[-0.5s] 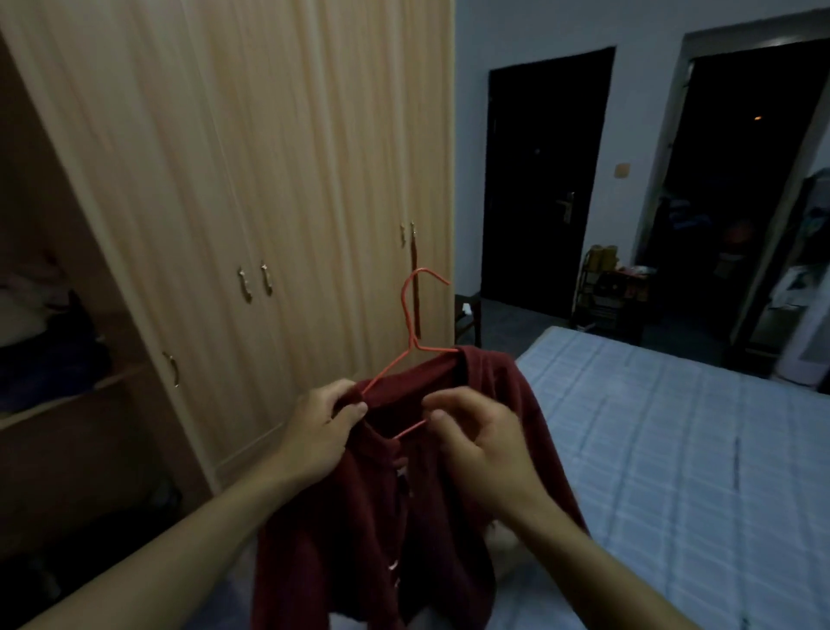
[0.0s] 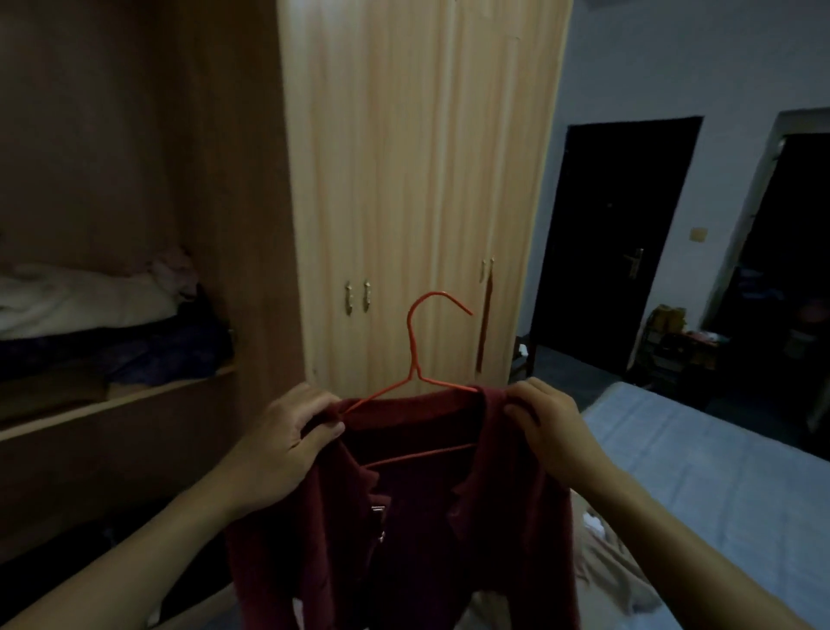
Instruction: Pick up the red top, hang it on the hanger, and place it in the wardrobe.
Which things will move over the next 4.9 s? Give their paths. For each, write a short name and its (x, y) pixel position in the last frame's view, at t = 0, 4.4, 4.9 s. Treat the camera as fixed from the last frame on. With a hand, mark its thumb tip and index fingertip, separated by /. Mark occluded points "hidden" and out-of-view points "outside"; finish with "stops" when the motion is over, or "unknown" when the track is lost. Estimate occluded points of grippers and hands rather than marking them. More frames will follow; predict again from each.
dark red jacket top: (409, 513) outside outside
red wire hanger: (415, 379) outside outside
right hand: (510, 406)/(501, 407) outside outside

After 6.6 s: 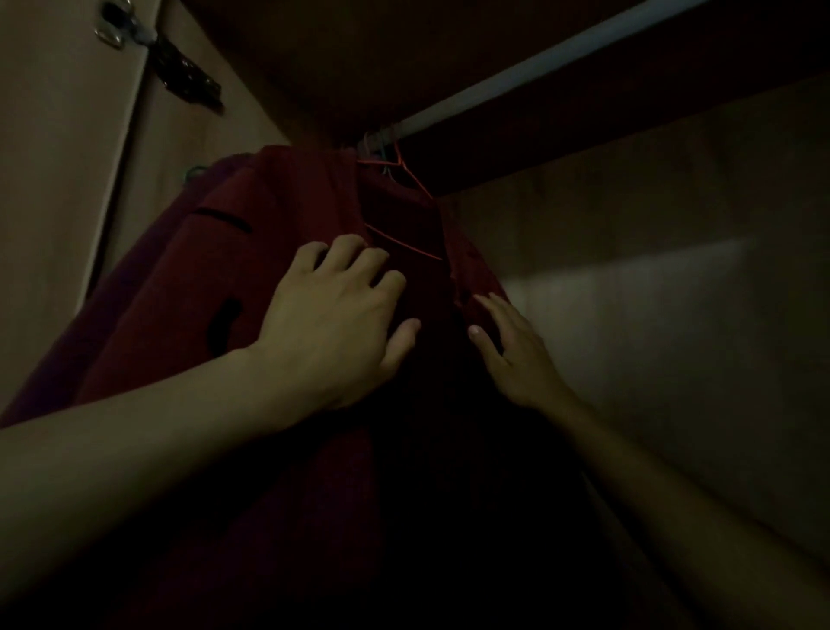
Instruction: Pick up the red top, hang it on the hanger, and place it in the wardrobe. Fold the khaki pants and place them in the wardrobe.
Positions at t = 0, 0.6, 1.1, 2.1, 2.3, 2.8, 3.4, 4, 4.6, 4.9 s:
left hand: (420, 316)/(388, 281) (343, 463)/(353, 389) unknown
right hand: (474, 325)/(478, 294) (508, 487)/(534, 406) unknown

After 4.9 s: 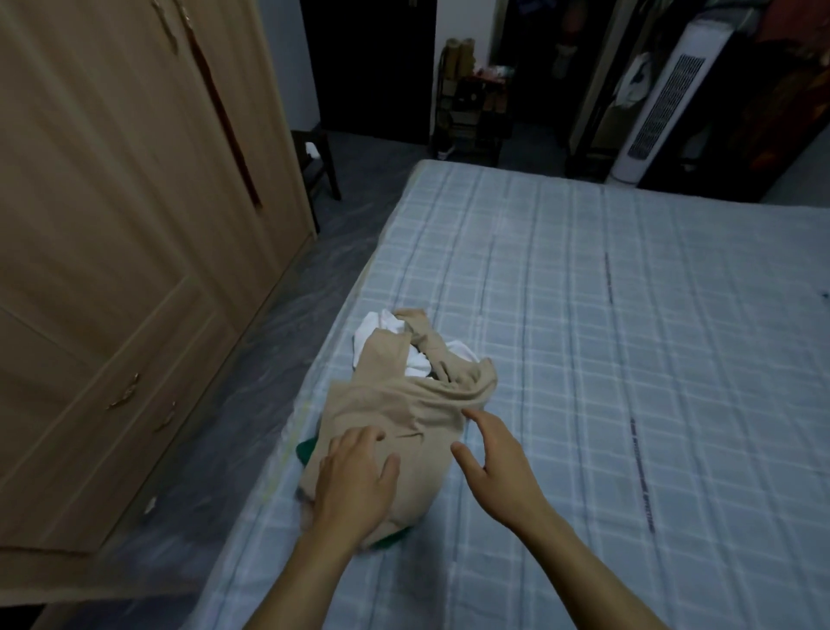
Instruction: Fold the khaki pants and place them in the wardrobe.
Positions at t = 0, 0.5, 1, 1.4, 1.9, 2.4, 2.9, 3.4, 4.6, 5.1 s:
khaki long-sleeved garment: (393, 422) (393, 422) (395, 436) (400, 435) (433, 408) (518, 455) (517, 629) outside outside outside
left hand: (394, 447)/(382, 430) (369, 390)/(364, 379) (362, 396)/(373, 383) (373, 379)/(374, 383) (416, 349)/(425, 343) (458, 376)/(477, 370) (490, 493)/(520, 507) (691, 623)/outside outside outside
right hand: (453, 440)/(465, 406) (421, 390)/(426, 368) (420, 403)/(414, 394) (438, 384)/(434, 388) (515, 367)/(509, 366) (654, 401)/(652, 405) outside outside outside outside

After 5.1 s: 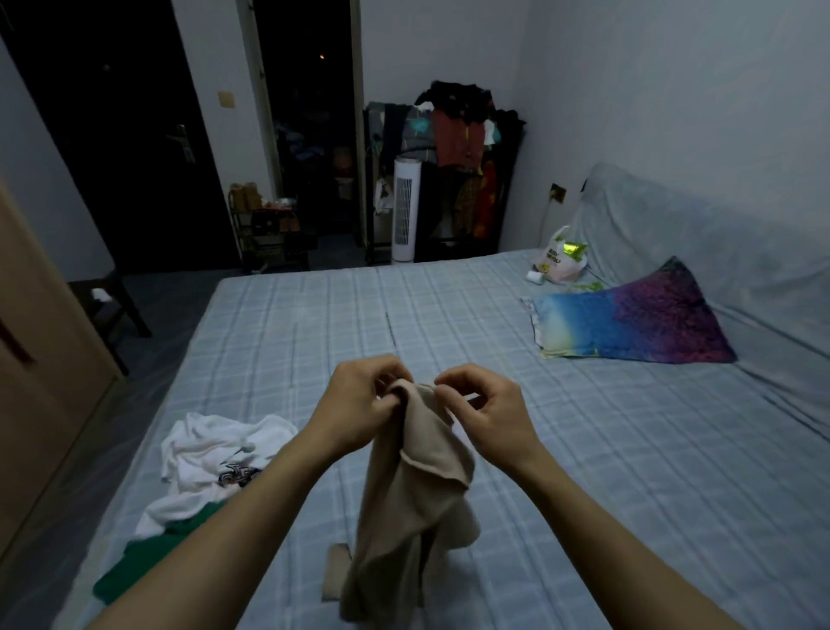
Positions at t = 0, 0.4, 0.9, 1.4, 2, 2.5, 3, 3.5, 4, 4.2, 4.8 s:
khaki long-sleeved garment: (409, 500) (363, 479) (387, 485) (420, 478) (404, 467) (401, 432) (395, 391) (349, 369) (365, 391) (355, 405) (342, 431)
left hand: (396, 395)/(411, 391) (368, 373)/(383, 370) (311, 386)/(339, 374) (414, 389)/(420, 380) (410, 364)/(404, 366) (366, 416)/(378, 400) (315, 272)/(319, 277) (252, 246)/(265, 249) (280, 284)/(278, 292) (293, 300)/(289, 318) (337, 346)/(366, 313)
right hand: (434, 388)/(435, 386) (399, 430)/(402, 381) (392, 372)/(372, 366) (438, 372)/(429, 367) (430, 382)/(424, 371) (465, 275)/(457, 274) (477, 236)/(474, 237) (458, 242)/(450, 242) (412, 296)/(413, 295) (388, 304)/(394, 308) (351, 320)/(362, 322)

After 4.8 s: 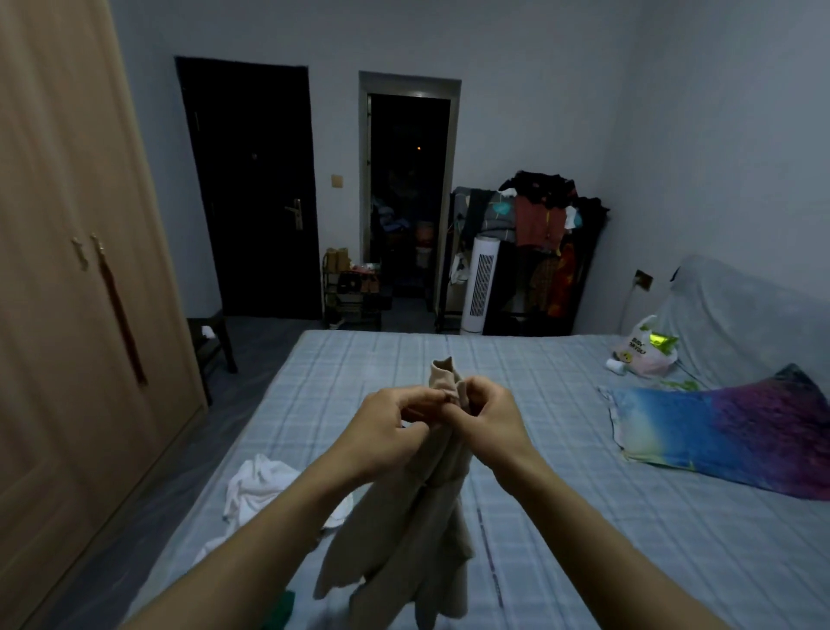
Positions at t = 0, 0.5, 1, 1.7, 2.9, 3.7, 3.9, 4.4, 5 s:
khaki long-sleeved garment: (412, 513) (462, 501) (410, 515) (427, 509) (452, 519) (456, 615) outside stops
left hand: (420, 424)/(451, 396) (451, 417)/(448, 393) (457, 384)/(456, 380) (404, 380)/(400, 376) (400, 377)/(399, 379) outside outside outside (511, 607)/(511, 605)
right hand: (436, 400)/(445, 404) (470, 392)/(459, 391) (460, 496)/(472, 426) (510, 433)/(505, 432) (532, 444)/(528, 448) outside outside outside (577, 618)/(574, 611)

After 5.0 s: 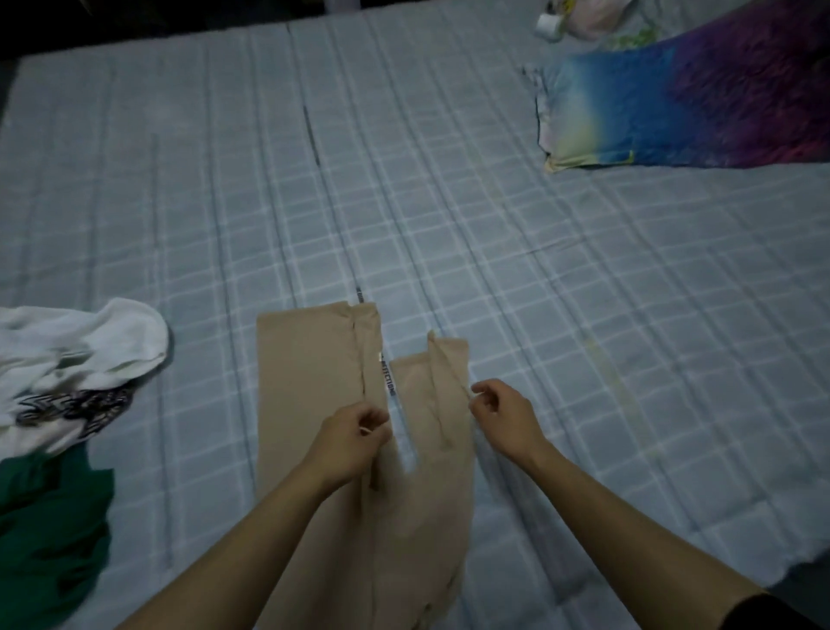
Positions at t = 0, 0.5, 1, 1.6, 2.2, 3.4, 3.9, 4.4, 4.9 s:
khaki long-sleeved garment: (363, 474) (357, 455) (359, 455) (361, 451) (404, 452) (315, 541) (266, 492) (294, 467) (331, 458)
left hand: (386, 428)/(388, 422) (412, 388)/(397, 365) (417, 366)/(401, 371) (448, 340)/(453, 330) (546, 322)/(552, 311) (294, 376)/(303, 353) (73, 364)/(92, 356) (108, 329)/(98, 339) (229, 338)/(218, 324)
right hand: (475, 403)/(474, 391) (435, 381)/(444, 358) (456, 366)/(453, 352) (473, 353)/(463, 348) (574, 350)/(584, 334) (254, 427)/(245, 335) (160, 430)/(185, 317) (238, 368)/(251, 379) (334, 340)/(348, 316)

